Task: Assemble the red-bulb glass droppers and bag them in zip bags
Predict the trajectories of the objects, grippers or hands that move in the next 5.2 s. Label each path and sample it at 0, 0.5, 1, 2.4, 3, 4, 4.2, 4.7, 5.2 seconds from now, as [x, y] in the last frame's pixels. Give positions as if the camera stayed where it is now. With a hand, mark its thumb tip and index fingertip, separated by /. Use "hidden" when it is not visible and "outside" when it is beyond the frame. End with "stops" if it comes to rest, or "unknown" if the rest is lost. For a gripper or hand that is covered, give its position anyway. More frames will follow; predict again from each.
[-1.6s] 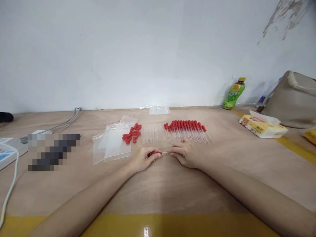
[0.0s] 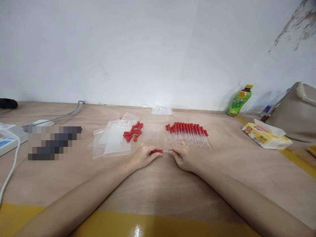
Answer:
red rubber bulb: [159, 151] [173, 130] [172, 130] hidden hidden hidden hidden hidden hidden
clear glass dropper tube: [170, 152] [178, 139] [174, 138] hidden hidden hidden hidden hidden hidden
red rubber bulb: hidden hidden hidden [150, 128] [159, 144] [159, 149] [159, 150] [162, 144] [176, 126]
clear glass dropper tube: hidden hidden hidden [175, 143] [171, 147] [171, 149] [172, 149] [173, 148] [177, 135]
left hand: [163, 155]/[163, 152] [157, 152]/[157, 139] [156, 152]/[159, 149] [153, 128]/[153, 125] [162, 147]/[157, 145] [164, 151]/[164, 151] [163, 152]/[164, 152] [161, 150]/[162, 144] [160, 149]/[160, 147]
right hand: [170, 152]/[170, 156] [177, 137]/[178, 143] [174, 133]/[177, 137] [178, 145]/[175, 142] [174, 149]/[172, 149] [174, 149]/[170, 149] [172, 149]/[171, 151] [174, 146]/[174, 150] [175, 128]/[177, 132]

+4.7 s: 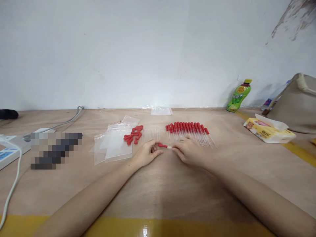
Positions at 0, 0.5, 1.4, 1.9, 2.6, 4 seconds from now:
red rubber bulb: [162, 145] [176, 125] hidden hidden hidden hidden
clear glass dropper tube: [174, 149] [178, 135] hidden hidden hidden hidden
red rubber bulb: hidden hidden hidden [139, 131] [154, 138] [160, 150]
clear glass dropper tube: hidden hidden [159, 135] [167, 130] [177, 142] [172, 149]
left hand: [163, 151]/[162, 145] [161, 150]/[161, 148] [148, 134]/[147, 133] [141, 131]/[142, 132] [157, 140]/[158, 139] [164, 152]/[165, 151]
right hand: [175, 147]/[175, 150] [175, 128]/[178, 131] [160, 133]/[163, 133] [167, 129]/[169, 132] [180, 144]/[177, 143] [176, 150]/[171, 150]

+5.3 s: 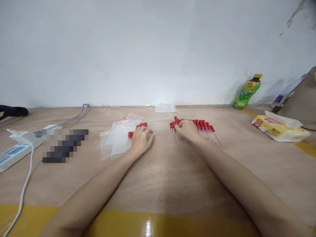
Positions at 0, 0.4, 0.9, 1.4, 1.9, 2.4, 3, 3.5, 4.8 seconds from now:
red rubber bulb: hidden [139, 130] [138, 131] [142, 131] [154, 131] [164, 141] [165, 144] [162, 140] [164, 148]
clear glass dropper tube: hidden hidden [160, 133] [169, 131] [174, 131] [177, 142] [176, 144] [174, 145] [175, 148]
left hand: [153, 134]/[152, 134] [143, 133]/[142, 132] [142, 132]/[142, 132] [146, 132]/[145, 132] [156, 132]/[156, 130] [166, 143]/[168, 141] [166, 146]/[169, 145] [165, 142]/[166, 140] [167, 150]/[169, 147]
right hand: [178, 126]/[179, 131] [175, 128]/[179, 131] [163, 131]/[164, 132] [169, 132]/[172, 133] [175, 132]/[174, 132] [182, 144]/[176, 142] [179, 146]/[175, 144] [175, 146]/[171, 149] [179, 148]/[173, 148]

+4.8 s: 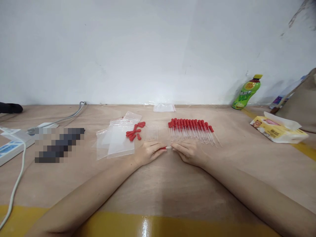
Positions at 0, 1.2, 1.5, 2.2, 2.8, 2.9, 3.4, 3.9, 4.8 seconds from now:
red rubber bulb: [162, 148] [174, 123] [175, 121] [176, 121] hidden hidden hidden hidden hidden
clear glass dropper tube: [173, 148] [176, 132] [177, 131] hidden hidden hidden hidden hidden hidden
red rubber bulb: hidden hidden hidden hidden hidden hidden hidden [137, 124] [149, 131]
clear glass dropper tube: hidden hidden hidden hidden [157, 132] [158, 132] [166, 133] [180, 142] [174, 141]
left hand: [165, 150]/[167, 147] [159, 143]/[158, 135] [159, 143]/[158, 135] [159, 143]/[158, 135] [157, 140]/[155, 130] [152, 136]/[151, 127] [143, 130]/[142, 126] [141, 122]/[142, 121] [152, 134]/[153, 129]
right hand: [177, 148]/[171, 148] [172, 126]/[174, 129] [175, 125]/[177, 129] [172, 127]/[175, 125] [159, 132]/[162, 133] [160, 132]/[163, 133] [168, 135]/[171, 135] [182, 143]/[184, 144] [177, 144]/[173, 142]

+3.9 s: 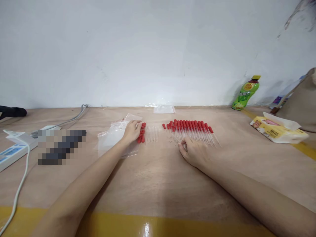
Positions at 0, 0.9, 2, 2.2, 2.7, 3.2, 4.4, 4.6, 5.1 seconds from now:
red rubber bulb: [138, 126] [149, 132] [157, 145] [157, 145] [158, 149] [159, 150] [174, 124] [174, 124] hidden
clear glass dropper tube: [180, 143] [174, 143] [170, 146] [170, 147] [171, 149] [170, 150] [176, 133] [176, 133] hidden
left hand: [141, 124]/[142, 123] [152, 135]/[153, 130] [159, 147]/[158, 143] [160, 149]/[161, 147] [162, 151]/[163, 149] [162, 153]/[164, 149] [158, 147]/[160, 141] [158, 147]/[160, 142] [143, 133]/[143, 130]
right hand: [181, 144]/[184, 145] [177, 145]/[172, 143] [174, 148]/[171, 147] [173, 149]/[170, 149] [173, 150]/[171, 151] [174, 150]/[169, 150] [173, 128]/[175, 130] [173, 128]/[176, 131] [162, 132]/[164, 131]

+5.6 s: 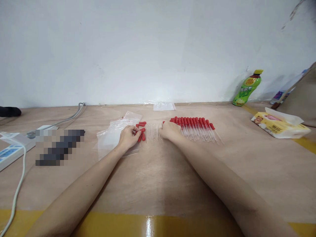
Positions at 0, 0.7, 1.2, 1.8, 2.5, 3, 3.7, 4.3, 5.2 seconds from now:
red rubber bulb: [135, 132] [158, 139] [161, 142] [162, 145] [162, 146] [163, 150] [171, 119] hidden hidden
clear glass dropper tube: [162, 130] [175, 140] [174, 142] [173, 145] [173, 146] [173, 150] [175, 128] hidden hidden
clear glass dropper tube: hidden hidden hidden hidden hidden hidden [162, 130] [161, 131] [177, 142]
left hand: [141, 131]/[139, 133] [157, 140]/[160, 136] [163, 143]/[165, 142] [165, 147]/[166, 146] [165, 149]/[167, 146] [166, 152]/[169, 149] [154, 141]/[151, 130] [154, 142]/[151, 132] [140, 133]/[141, 132]
right hand: [162, 129]/[164, 129] [179, 143]/[176, 141] [177, 144]/[174, 143] [176, 145]/[173, 145] [176, 147]/[171, 146] [172, 150]/[169, 151] [174, 124]/[175, 128] [163, 128]/[166, 129] [182, 145]/[178, 140]

